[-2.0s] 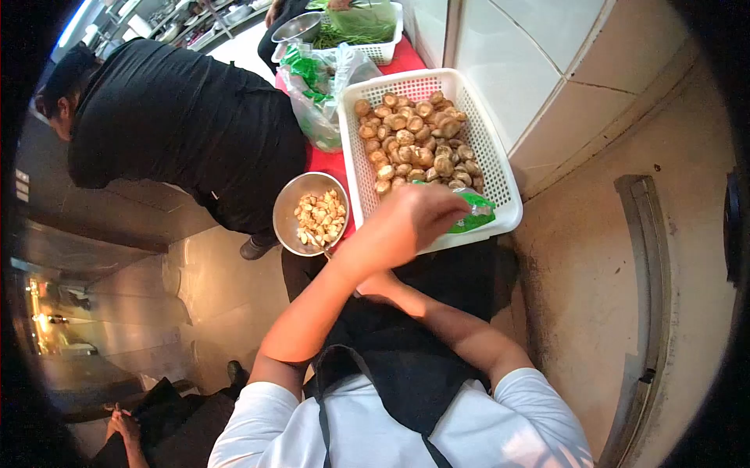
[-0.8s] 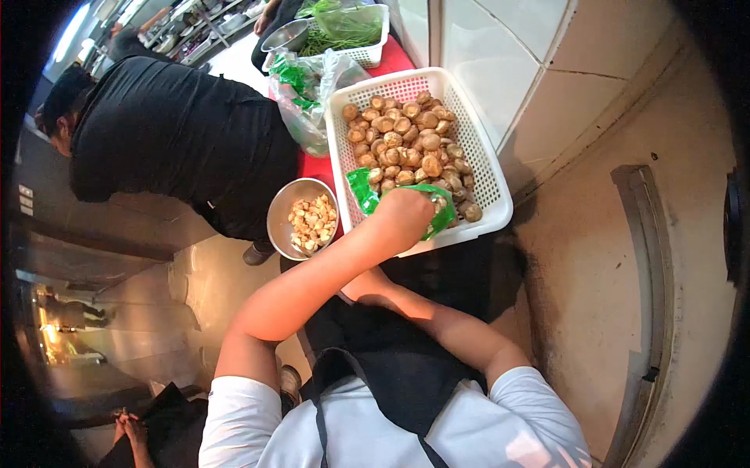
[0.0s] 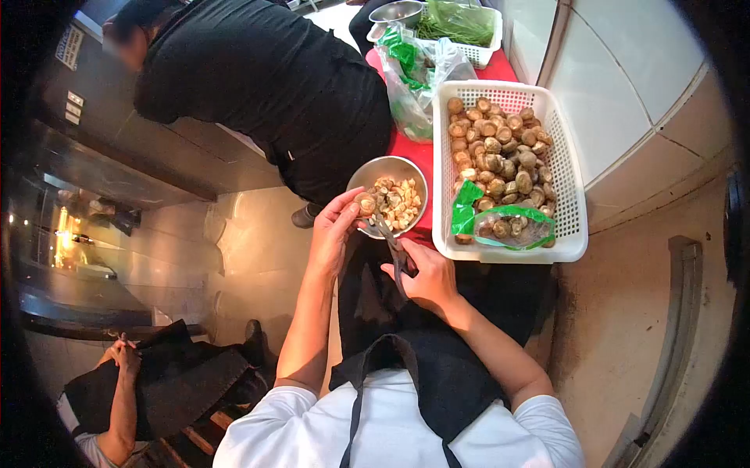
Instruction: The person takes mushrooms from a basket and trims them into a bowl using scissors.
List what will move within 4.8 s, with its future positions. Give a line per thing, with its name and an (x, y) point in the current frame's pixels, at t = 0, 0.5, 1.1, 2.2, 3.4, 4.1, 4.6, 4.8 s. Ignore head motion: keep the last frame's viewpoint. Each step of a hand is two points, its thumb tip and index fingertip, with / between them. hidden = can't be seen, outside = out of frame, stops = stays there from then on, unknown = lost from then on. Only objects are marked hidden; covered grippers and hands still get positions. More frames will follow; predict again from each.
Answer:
small green and clear mushroom bag: (504, 222) (504, 222) (504, 222) (527, 230) (507, 224) stops
brown shiitake mushroom: (366, 204) (377, 207) (379, 211) hidden hidden hidden hidden hidden
brown shiitake mushroom: hidden hidden hidden hidden (371, 190) (379, 218) stops
left hand: (357, 204)/(360, 189) (372, 214)/(367, 199) (370, 211)/(375, 201) (522, 234)/(528, 230) (366, 188)/(369, 179) (376, 211)/(380, 206) (377, 206)/(380, 203) (375, 202)/(381, 202)
right hand: (388, 268)/(403, 243) (393, 260)/(408, 235) (395, 258)/(405, 236) (398, 261)/(399, 243) (394, 261)/(408, 239) (402, 261)/(412, 238) (388, 261)/(395, 246) (391, 257)/(387, 252)

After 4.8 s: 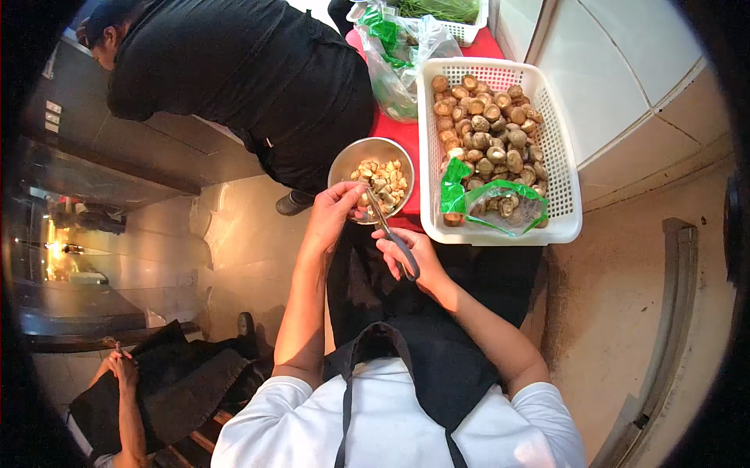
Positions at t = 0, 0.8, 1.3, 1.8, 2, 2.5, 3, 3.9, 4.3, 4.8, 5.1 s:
black-handled scissors: (389, 233) (403, 268) (371, 221) (399, 256) (396, 228) (391, 228) (390, 231) stops
brown shiitake mushroom: hidden hidden hidden (476, 177) (358, 168) (367, 195) (365, 201) (362, 191) (361, 174) (361, 158) (373, 149)
left hand: (359, 187)/(365, 187) (513, 209)/(522, 201) (497, 208)/(514, 201) (468, 182)/(481, 160) (353, 167)/(355, 157) (360, 194)/(362, 186) (358, 195)/(361, 188) (356, 191)/(361, 179) (367, 184)/(365, 159) (376, 175)/(369, 145) (381, 163)/(373, 135)
right hand: (379, 244)/(375, 238) (381, 250)/(384, 224) (390, 262)/(389, 240) (386, 261)/(395, 237) (388, 246)/(401, 228) (391, 243)/(402, 219) (395, 245)/(402, 219) (382, 248)/(395, 229) (383, 249)/(396, 225) (384, 250)/(396, 228) (383, 252)/(396, 235)

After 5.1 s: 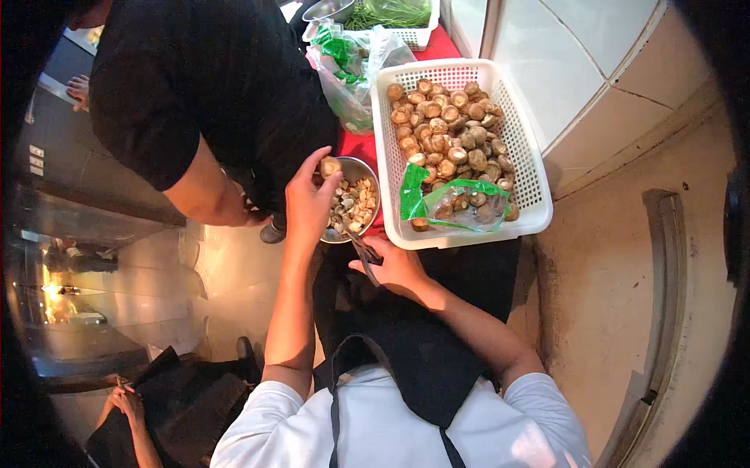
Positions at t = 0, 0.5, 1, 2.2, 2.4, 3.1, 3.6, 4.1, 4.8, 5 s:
black-handled scissors: (361, 248) (373, 281) (370, 278) (361, 241) (363, 240) (361, 247) (371, 246) (358, 245) (347, 250) (377, 291)
small green and clear mushroom bag: (457, 202) (457, 202) (446, 194) (454, 200) (454, 200) (454, 200) (454, 200) (470, 195) (437, 189) (442, 188)
left hand: (340, 180)/(329, 154) (465, 205)/(473, 200) (456, 201)/(472, 191) (319, 209)/(321, 199) (323, 213)/(324, 202) (325, 218)/(325, 204) (323, 199)/(322, 184) (473, 205)/(477, 203) (466, 192)/(464, 191) (480, 195)/(476, 190)
right hand: (353, 265)/(365, 247) (359, 270)/(362, 239) (363, 268)/(362, 238) (358, 263)/(368, 238) (361, 258)/(370, 233) (357, 260)/(364, 242) (356, 253)/(357, 249) (359, 257)/(362, 238) (361, 267)/(360, 248) (358, 273)/(352, 249)

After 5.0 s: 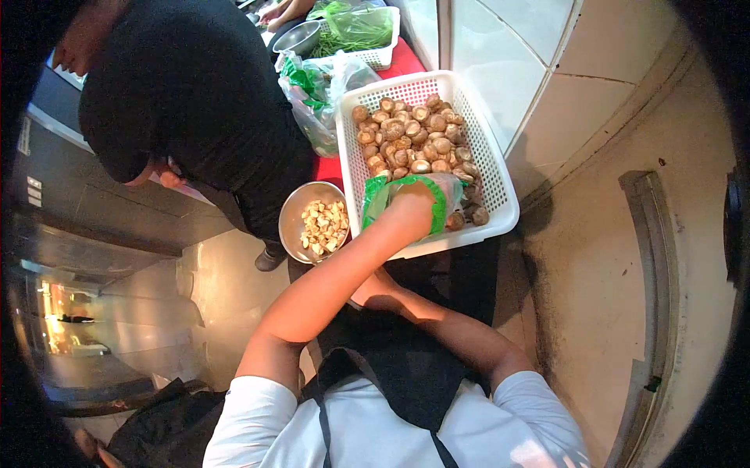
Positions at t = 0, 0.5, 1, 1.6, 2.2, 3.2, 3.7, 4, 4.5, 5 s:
black-handled scissors: (353, 304) (354, 300) (333, 257) (331, 261) (331, 262) (339, 263) (339, 265) (338, 272) (308, 294) (336, 292)
brown shiitake mushroom: hidden (391, 200) (286, 231) (304, 239) (308, 239) (305, 232) (293, 220) (341, 139) hidden hidden
left hand: (442, 203)/(439, 199) (388, 209)/(381, 191) (286, 237)/(281, 219) (299, 241)/(298, 229) (301, 240)/(303, 231) (301, 232)/(302, 224) (299, 221)/(289, 205) (336, 161)/(307, 130) (550, 377)/(560, 367) (410, 210)/(408, 204)
right hand: (333, 288)/(327, 266) (336, 289)/(333, 262) (334, 281)/(341, 257) (337, 278)/(340, 252) (335, 278)/(343, 262) (329, 275)/(334, 264) (329, 277)/(337, 260) (329, 283)/(337, 262) (318, 305)/(312, 280) (329, 295)/(321, 272)

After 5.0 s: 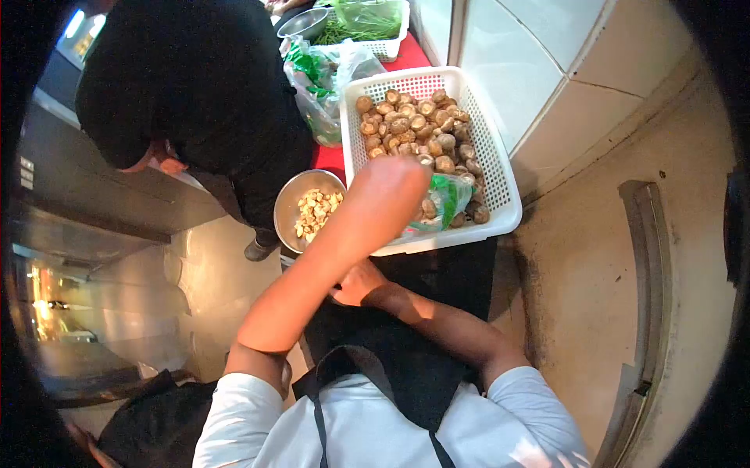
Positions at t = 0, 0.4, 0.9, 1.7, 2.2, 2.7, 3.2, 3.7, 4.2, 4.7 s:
black-handled scissors: (333, 285) (338, 287) (334, 284) (331, 275) (333, 274) (330, 272) (324, 260) (323, 254) stops
small green and clear mushroom bag: (441, 201) (413, 203) (411, 203) (402, 207) (400, 207) (411, 212) (409, 206) stops
brown shiitake mushroom: hidden hidden hidden hidden hidden hidden (270, 199) (294, 226) stops
left hand: (418, 204)/(416, 198) (439, 215)/(440, 201) (432, 218)/(433, 203) (421, 221)/(421, 210) (424, 220)/(427, 205) (415, 199)/(425, 191) (258, 199)/(267, 184) (282, 224)/(290, 213) (286, 225)/(298, 218) (289, 224)/(297, 215)
right hand: (325, 288)/(317, 264) (327, 290)/(318, 261) (327, 288)/(322, 262) (327, 285)/(325, 262) (330, 286)/(326, 262) (326, 281)/(326, 255) (322, 277)/(327, 251) (323, 272)/(330, 242) (331, 271)/(332, 244) (318, 274)/(329, 245)

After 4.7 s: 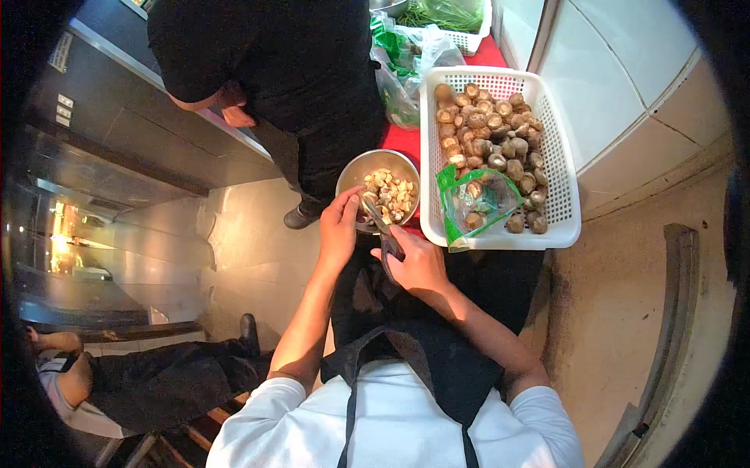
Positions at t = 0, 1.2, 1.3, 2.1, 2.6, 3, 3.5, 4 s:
black-handled scissors: (384, 234) (399, 253) (401, 263) (395, 253) (403, 250) (398, 239) (389, 231) (385, 228)
brown shiitake mushroom: hidden hidden hidden hidden (430, 150) (359, 191) (362, 188) (367, 202)
left hand: (354, 197)/(364, 190) (485, 161)/(482, 150) (486, 197)/(486, 194) (476, 198)/(480, 187) (436, 160)/(439, 144) (350, 192)/(354, 181) (354, 189)/(359, 173) (358, 204)/(362, 194)
right hand: (376, 253)/(393, 226) (383, 250)/(380, 237) (384, 252)/(382, 238) (379, 256)/(378, 235) (383, 250)/(383, 234) (384, 250)/(390, 229) (381, 253)/(398, 223) (388, 252)/(395, 224)

